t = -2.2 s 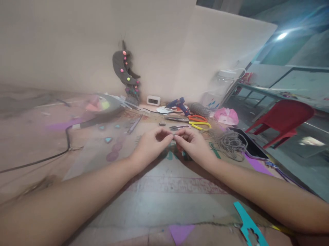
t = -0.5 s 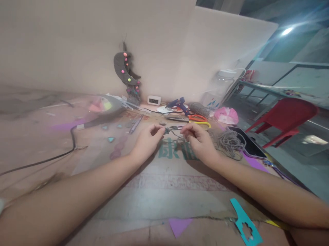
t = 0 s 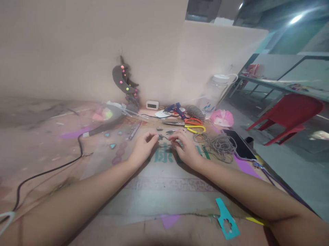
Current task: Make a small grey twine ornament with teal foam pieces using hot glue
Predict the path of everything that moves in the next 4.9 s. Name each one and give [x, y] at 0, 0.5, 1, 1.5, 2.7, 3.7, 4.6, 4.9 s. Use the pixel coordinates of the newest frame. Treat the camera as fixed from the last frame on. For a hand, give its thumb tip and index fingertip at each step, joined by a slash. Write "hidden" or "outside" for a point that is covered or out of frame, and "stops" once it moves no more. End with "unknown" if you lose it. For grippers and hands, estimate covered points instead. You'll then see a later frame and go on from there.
right hand: [174, 141]/[169, 141] [176, 143]/[171, 145] [171, 144]/[169, 135] [165, 142]/[164, 137] [165, 141]/[164, 144] [167, 138]/[166, 137] [183, 118]/[183, 110] [175, 113]/[177, 109]

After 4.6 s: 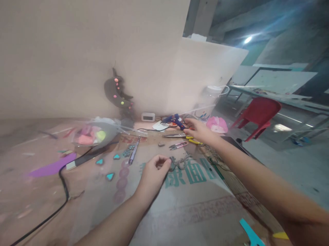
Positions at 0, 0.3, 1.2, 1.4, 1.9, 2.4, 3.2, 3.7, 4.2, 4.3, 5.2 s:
small grey twine ornament with teal foam: [173, 162] [173, 161] [171, 157] [169, 156] [169, 157] [169, 158] [167, 157] [167, 157] [167, 157] [167, 157] [165, 155]
dark blue hot glue gun: [174, 120] [172, 119] [196, 136] [188, 145] [190, 150] [197, 140] [191, 155] [190, 155] [191, 156] [191, 156] [192, 151]
left hand: [172, 160]/[169, 163] [171, 160]/[169, 162] [169, 158]/[168, 160] [168, 156]/[165, 159] [168, 157]/[164, 161] [168, 158]/[165, 162] [167, 157]/[163, 160] [167, 157]/[164, 160] [167, 157]/[164, 160] [167, 157]/[164, 160] [165, 155]/[162, 158]
right hand: [184, 130]/[182, 122] [173, 124]/[174, 119] [186, 142]/[187, 143] [182, 154]/[176, 151] [184, 160]/[176, 162] [189, 147]/[188, 145] [185, 160]/[192, 163] [184, 160]/[190, 163] [184, 162]/[190, 163] [184, 162]/[190, 163] [186, 156]/[190, 163]

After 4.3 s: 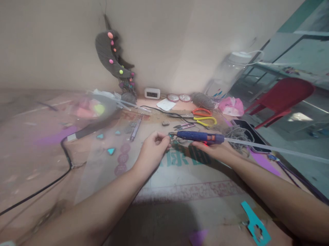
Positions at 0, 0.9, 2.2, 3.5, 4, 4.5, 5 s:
dark blue hot glue gun: [199, 137] [202, 132] [177, 98] stops
right hand: [190, 143]/[196, 145] [193, 138]/[197, 145] [176, 103]/[177, 101] [180, 137]/[178, 143] [175, 142]/[177, 138] [178, 141]/[180, 131] [181, 138]/[181, 144]

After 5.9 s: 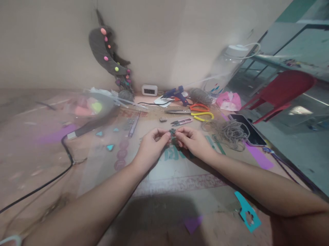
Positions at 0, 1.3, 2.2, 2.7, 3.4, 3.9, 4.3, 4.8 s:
small pink thread snips: [181, 122] [181, 122] [181, 122] [181, 122] [184, 114] [187, 131] [183, 134] [188, 129]
right hand: [174, 133]/[175, 138] [173, 136]/[173, 139] [173, 135]/[173, 140] [191, 117]/[187, 113] [189, 119]/[183, 118] [187, 134]/[181, 126] [185, 137]/[179, 128] [187, 132]/[181, 124]

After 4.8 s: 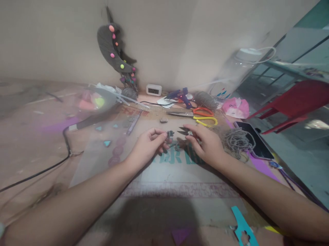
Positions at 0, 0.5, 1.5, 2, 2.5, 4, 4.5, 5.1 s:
small grey twine ornament with teal foam: [170, 135] [172, 136] [173, 140] [174, 139] [173, 141] [171, 137] [171, 137] [174, 138]
small pink thread snips: [187, 132] [181, 130] stops
left hand: [170, 133]/[165, 136] [172, 135]/[167, 137] [174, 138]/[174, 140] [174, 141]/[172, 142] [173, 138]/[171, 141] [169, 137]/[167, 139] [170, 137]/[168, 140] [171, 139]/[168, 141]
right hand: [186, 135]/[181, 127] [177, 135]/[174, 137] [176, 139]/[176, 144] [177, 138]/[177, 144] [177, 140]/[175, 145] [173, 148]/[171, 149] [175, 148]/[172, 149] [181, 133]/[178, 129]

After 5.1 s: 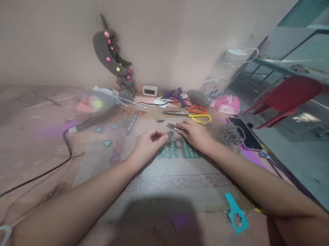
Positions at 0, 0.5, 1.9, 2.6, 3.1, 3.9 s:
small pink thread snips: [176, 128] [184, 126] [178, 134] [178, 134] [182, 120] [177, 121]
right hand: [177, 131]/[175, 127] [184, 128]/[180, 122] [178, 138]/[175, 129] [178, 137]/[175, 131] [185, 127]/[180, 117] [174, 137]/[173, 141]

